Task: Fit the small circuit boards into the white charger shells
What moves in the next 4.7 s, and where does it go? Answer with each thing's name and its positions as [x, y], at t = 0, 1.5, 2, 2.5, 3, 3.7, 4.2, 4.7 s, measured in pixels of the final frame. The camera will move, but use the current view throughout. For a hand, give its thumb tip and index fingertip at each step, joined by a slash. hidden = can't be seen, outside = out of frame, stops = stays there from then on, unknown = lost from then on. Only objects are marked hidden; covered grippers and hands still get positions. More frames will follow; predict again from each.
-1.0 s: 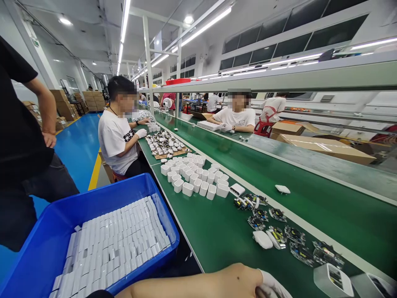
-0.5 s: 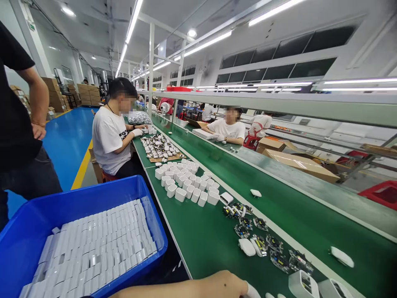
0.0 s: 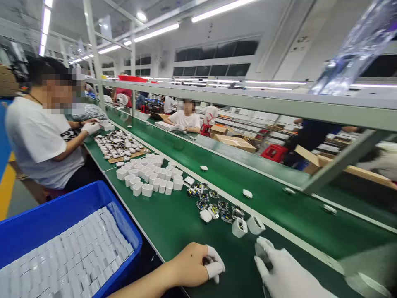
circuit board with white cap: [247, 194] [241, 199] [243, 215] [246, 236] [250, 265] [290, 285] outside outside
circuit board with white cap: [203, 168] [203, 168] [195, 154] [214, 164] [202, 234] stops
white charger shell: [178, 184] [178, 184] [178, 184] [178, 184] [178, 184] [207, 242] [224, 267] [224, 268]
left hand: [218, 268]/[225, 273] [204, 181]/[205, 178] [193, 159]/[191, 156] [209, 173]/[211, 168] [199, 220]/[201, 205] [206, 243]/[208, 244] [236, 284]/[252, 255] outside/[249, 271]
right hand: [261, 253]/[258, 241] [231, 204]/[228, 206] [253, 233]/[249, 233] unknown

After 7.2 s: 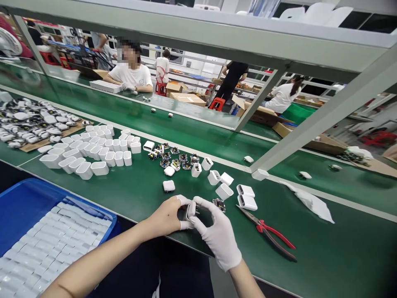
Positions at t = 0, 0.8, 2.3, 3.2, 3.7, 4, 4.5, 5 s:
circuit board with white cap: [192, 210] [192, 213] [194, 217] [196, 217] hidden hidden hidden hidden
white charger shell: [187, 213] [190, 213] [193, 217] [195, 218] [188, 212] [205, 225] [204, 230] [206, 209]
left hand: [195, 226]/[195, 213] [190, 224]/[194, 211] [197, 228]/[203, 209] [193, 227]/[204, 210] [195, 210]/[189, 204] [201, 213]/[200, 227] [203, 230]/[203, 233] [177, 211]/[178, 204]
right hand: [193, 215]/[195, 200] [191, 219]/[190, 202] [188, 210]/[184, 210] [189, 220]/[182, 206] [189, 223]/[195, 197] [191, 221]/[195, 206] [191, 227]/[192, 209] [204, 209]/[200, 209]

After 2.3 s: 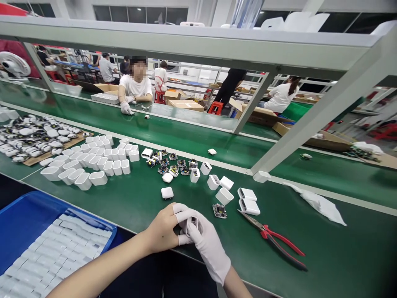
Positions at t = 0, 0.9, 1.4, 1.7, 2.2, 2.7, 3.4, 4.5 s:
circuit board with white cap: [192, 225] [194, 224] hidden hidden hidden hidden hidden [149, 169]
white charger shell: [190, 225] [192, 225] [185, 218] [201, 232] [199, 237] [202, 215] [148, 173] [149, 172]
white charger shell: hidden hidden hidden hidden hidden hidden [166, 197] [149, 197]
left hand: [195, 237]/[200, 215] [191, 235]/[201, 217] [191, 217]/[186, 211] [196, 221]/[198, 235] [198, 238]/[200, 241] [175, 219]/[175, 212] [165, 210]/[175, 198] [149, 201]/[149, 205]
right hand: [184, 217]/[181, 217] [186, 228]/[179, 214] [187, 232]/[191, 203] [187, 229]/[191, 213] [187, 235]/[188, 216] [200, 215]/[197, 216] [146, 170]/[152, 170] [174, 205]/[170, 193]

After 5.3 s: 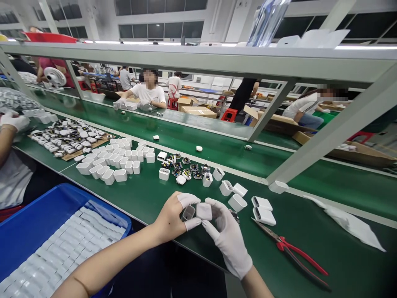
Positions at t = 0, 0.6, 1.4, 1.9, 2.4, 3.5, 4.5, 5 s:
circuit board with white cap: [204, 211] [204, 227] [212, 221] [192, 213] [188, 212] [210, 257] [207, 256] [206, 255]
white charger shell: [189, 213] [191, 213] [191, 210] [188, 214] [189, 216] [204, 244] [201, 247] [200, 250]
left hand: [199, 221]/[200, 204] [208, 235]/[198, 223] [193, 222]/[193, 197] [194, 227]/[195, 194] [187, 226]/[195, 195] [201, 263]/[205, 226] [203, 256]/[209, 230] [203, 263]/[207, 237]
right hand: [203, 219]/[207, 201] [204, 233]/[203, 216] [209, 225]/[211, 211] [195, 219]/[194, 203] [189, 223]/[189, 204] [206, 242]/[205, 226] [208, 238]/[202, 229] [197, 246]/[193, 229]

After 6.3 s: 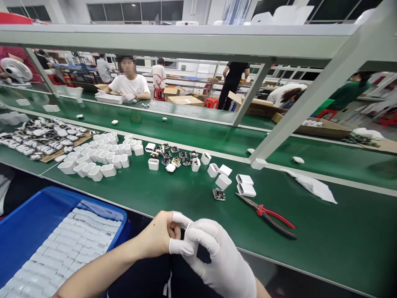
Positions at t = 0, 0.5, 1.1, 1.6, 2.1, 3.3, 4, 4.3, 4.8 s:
white charger shell: [190, 237] [201, 225] [199, 225] [197, 231] [186, 235] [153, 162] stops
circuit board with white cap: [251, 151] [251, 151] [251, 151] [251, 151] [251, 151] [251, 151] [182, 120] [193, 156] [194, 191]
left hand: [195, 255]/[192, 233] [194, 232]/[192, 220] [202, 247]/[200, 211] [195, 240]/[197, 214] [187, 245]/[187, 224] [178, 201]/[183, 194] [182, 207]/[188, 185] [182, 206]/[185, 186] [183, 206]/[185, 190]
right hand: [186, 245]/[185, 240] [192, 224]/[198, 220] [205, 217]/[185, 212] [198, 214]/[188, 233] [187, 247]/[187, 220] [198, 149]/[200, 144] [188, 131]/[188, 126] [197, 166]/[198, 149] [193, 198]/[194, 185]

